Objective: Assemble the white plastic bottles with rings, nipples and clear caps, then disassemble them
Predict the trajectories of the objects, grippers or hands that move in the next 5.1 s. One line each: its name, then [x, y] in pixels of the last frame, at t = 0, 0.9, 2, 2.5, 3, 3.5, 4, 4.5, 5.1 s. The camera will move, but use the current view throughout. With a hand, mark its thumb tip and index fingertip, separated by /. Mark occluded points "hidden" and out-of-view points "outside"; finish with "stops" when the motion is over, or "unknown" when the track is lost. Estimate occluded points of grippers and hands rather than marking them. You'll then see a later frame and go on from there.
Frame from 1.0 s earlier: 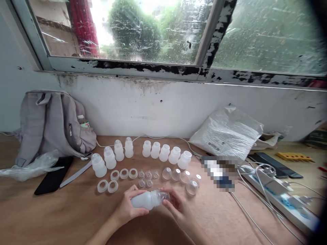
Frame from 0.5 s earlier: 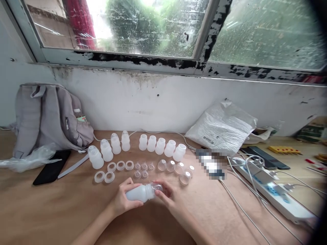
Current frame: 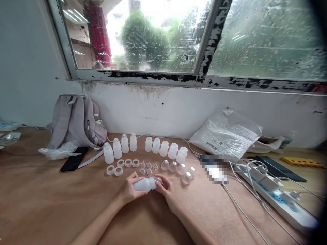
white baby bottle with clear cap: [146, 184] [143, 141] stops
white screw ring: [135, 163] [135, 163] [135, 163] [136, 166] [146, 174] [150, 171] [154, 179] [157, 182] [158, 180]
clear silicone nipple: [149, 172] [149, 172] [149, 172] [150, 171] [153, 174] [154, 171] [157, 179] [159, 182] [159, 181]
left hand: [147, 193]/[147, 178] [124, 169]/[127, 165] [135, 177]/[138, 171] [139, 168]/[138, 168] [148, 178]/[149, 168] [152, 174]/[153, 165] [159, 184]/[158, 175] [160, 188]/[159, 177] [157, 185]/[161, 176]
right hand: [157, 182]/[156, 177] [142, 138]/[142, 133] [155, 156]/[151, 154] [153, 174]/[150, 171] [154, 177]/[152, 172] [156, 174]/[155, 171] [161, 181]/[160, 174] [160, 181]/[160, 178] [158, 181]/[160, 181]

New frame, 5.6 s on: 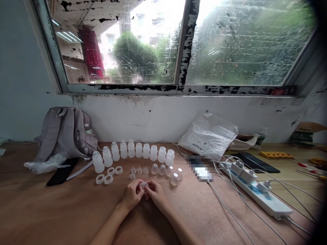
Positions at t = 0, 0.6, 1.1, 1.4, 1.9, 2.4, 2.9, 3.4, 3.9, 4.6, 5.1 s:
white screw ring: [144, 186] [142, 188] [143, 183] [144, 184] [144, 185] [139, 182] [137, 183] [137, 185] [135, 182] [135, 185] [131, 184]
clear silicone nipple: [144, 186] [142, 187] [143, 182] [143, 183] [143, 183] [140, 182] [138, 182] [138, 184] [138, 182] [136, 180] [131, 178]
left hand: [141, 187]/[144, 184] [143, 183]/[141, 185] [144, 185]/[145, 184] [144, 188]/[145, 186] [144, 189]/[146, 184] [138, 180]/[140, 178] [140, 179]/[140, 186] [138, 178]/[139, 187] [137, 179]/[139, 178] [136, 182]/[137, 180] [131, 180]/[133, 179]
right hand: [143, 185]/[144, 186] [141, 183]/[145, 185] [142, 184]/[145, 184] [144, 186]/[147, 186] [146, 186]/[146, 184] [143, 181]/[142, 179] [140, 184]/[142, 193] [139, 187]/[140, 196] [142, 182]/[142, 190] [145, 181]/[144, 184] [141, 151]/[141, 144]

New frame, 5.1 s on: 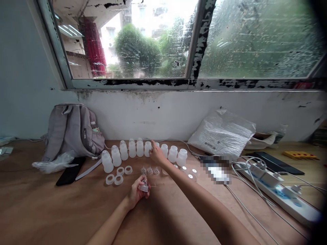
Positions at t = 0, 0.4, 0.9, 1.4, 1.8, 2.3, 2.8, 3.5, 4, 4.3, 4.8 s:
white plastic bottle: [148, 149] [149, 154] [167, 189] [161, 189] [162, 189] [163, 192] [169, 199] [168, 198] [168, 197] [168, 198] [159, 195]
white screw ring: [144, 187] [143, 188] [148, 187] [149, 181] [150, 187] [151, 188] [154, 187] [154, 187] [154, 186] [154, 186] [148, 188]
left hand: [144, 183]/[146, 182] [144, 182]/[146, 182] [149, 181]/[148, 182] [145, 177]/[144, 179] [152, 182]/[148, 185] [152, 184]/[149, 186] [150, 184]/[151, 181] [150, 183]/[151, 180] [150, 183]/[150, 178] [150, 182]/[149, 177] [154, 186]/[154, 182]
right hand: [152, 151]/[150, 143] [150, 154]/[149, 153] [161, 191]/[164, 180] [160, 196]/[159, 180] [162, 195]/[158, 182] [161, 201]/[157, 184] [163, 190]/[161, 191] [163, 189]/[160, 189] [163, 189]/[160, 189] [163, 189]/[159, 188] [157, 205]/[156, 186]

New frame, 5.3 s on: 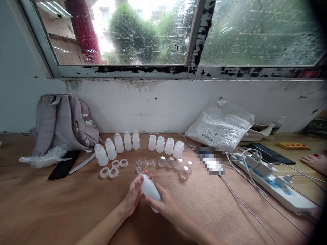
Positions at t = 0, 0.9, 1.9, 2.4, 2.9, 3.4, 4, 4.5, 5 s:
white plastic bottle: [152, 193] [150, 201] [141, 187] [142, 182] [140, 182] [142, 184] [146, 196] [147, 194] [145, 180]
white screw ring: [144, 179] [141, 183] [139, 171] [151, 173] [153, 177] [155, 182] [159, 196] [159, 194] [156, 177]
clear silicone nipple: [139, 174] [137, 177] [138, 163] [155, 169] [158, 176] [161, 180] [165, 197] [165, 194] [161, 175]
clear dome cap: [162, 162] [162, 162] [164, 169] [164, 167] [161, 176] [162, 180] [166, 197] [165, 194] [162, 175]
left hand: [142, 177]/[148, 172] [143, 178]/[151, 177] [143, 181]/[147, 175] [147, 182]/[145, 173] [146, 181]/[144, 175] [147, 186]/[145, 178] [141, 182]/[147, 189] [141, 183]/[146, 189] [138, 180]/[140, 172]
right hand: [149, 200]/[148, 194] [148, 198]/[145, 197] [163, 170]/[165, 163] [170, 167]/[168, 160] [165, 174]/[163, 168] [165, 173]/[161, 172] [160, 180]/[157, 187] [162, 177]/[159, 186] [161, 173]/[159, 169]

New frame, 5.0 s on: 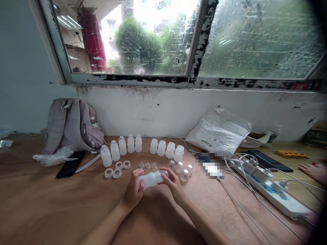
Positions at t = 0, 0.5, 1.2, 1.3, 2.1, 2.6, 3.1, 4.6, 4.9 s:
white plastic bottle: [148, 180] [146, 145] stops
white screw ring: [158, 177] [148, 139] stops
white screw ring: [127, 165] [127, 165] [127, 165] [127, 164] [144, 179] [151, 176] [151, 181] [158, 179] [158, 179]
clear silicone nipple: [154, 166] [154, 166] [154, 166] [154, 166] [151, 176] [153, 177] [152, 181] [158, 179] [158, 179]
clear dome cap: [164, 176] [150, 137] [147, 136] stops
left hand: [142, 180]/[143, 172] [133, 172]/[137, 169] [129, 173]/[134, 168] [129, 173]/[132, 164] [145, 181]/[144, 178] [149, 185]/[153, 175] [149, 185]/[153, 177] [157, 183]/[157, 177] [157, 183]/[157, 179]
right hand: [163, 174]/[161, 170] [147, 141]/[147, 135] [145, 138]/[145, 133] [147, 139]/[146, 134] [153, 179]/[150, 174] [159, 185]/[153, 174] [155, 180]/[152, 175] [158, 178]/[159, 178] [159, 179]/[161, 180]

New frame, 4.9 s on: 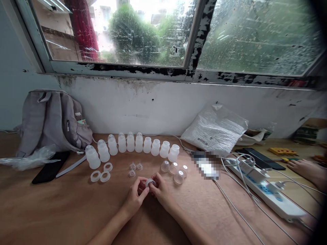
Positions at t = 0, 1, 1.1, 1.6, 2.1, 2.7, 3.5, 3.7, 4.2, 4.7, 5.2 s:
white plastic bottle: [147, 145] [147, 145] [147, 145] [147, 145] [147, 145] [147, 145] [137, 181] [137, 182] [136, 182] [136, 183] [135, 189]
white screw ring: [150, 182] [150, 181] [147, 181] [142, 184] [142, 189] [159, 168] [156, 169] [155, 169] [153, 171] [150, 178] [149, 185]
clear silicone nipple: [150, 182] [150, 181] [148, 180] [146, 185] [144, 190] [163, 172] [160, 173] [159, 172] [158, 173] [155, 178] [154, 183]
left hand: [149, 187]/[148, 183] [147, 184]/[148, 180] [145, 182]/[147, 179] [141, 179]/[144, 179] [141, 181]/[145, 189] [149, 149]/[149, 142] [135, 177]/[139, 174] [139, 186]/[140, 177] [136, 187]/[137, 172] [135, 190]/[136, 177] [135, 194]/[138, 181]
right hand: [150, 183]/[153, 183] [150, 180]/[152, 181] [149, 180]/[151, 181] [148, 182]/[150, 187] [146, 193]/[152, 203] [165, 171]/[163, 178] [162, 172]/[160, 177] [162, 173]/[160, 176] [161, 173]/[159, 176] [157, 177]/[157, 178] [157, 177]/[161, 189]

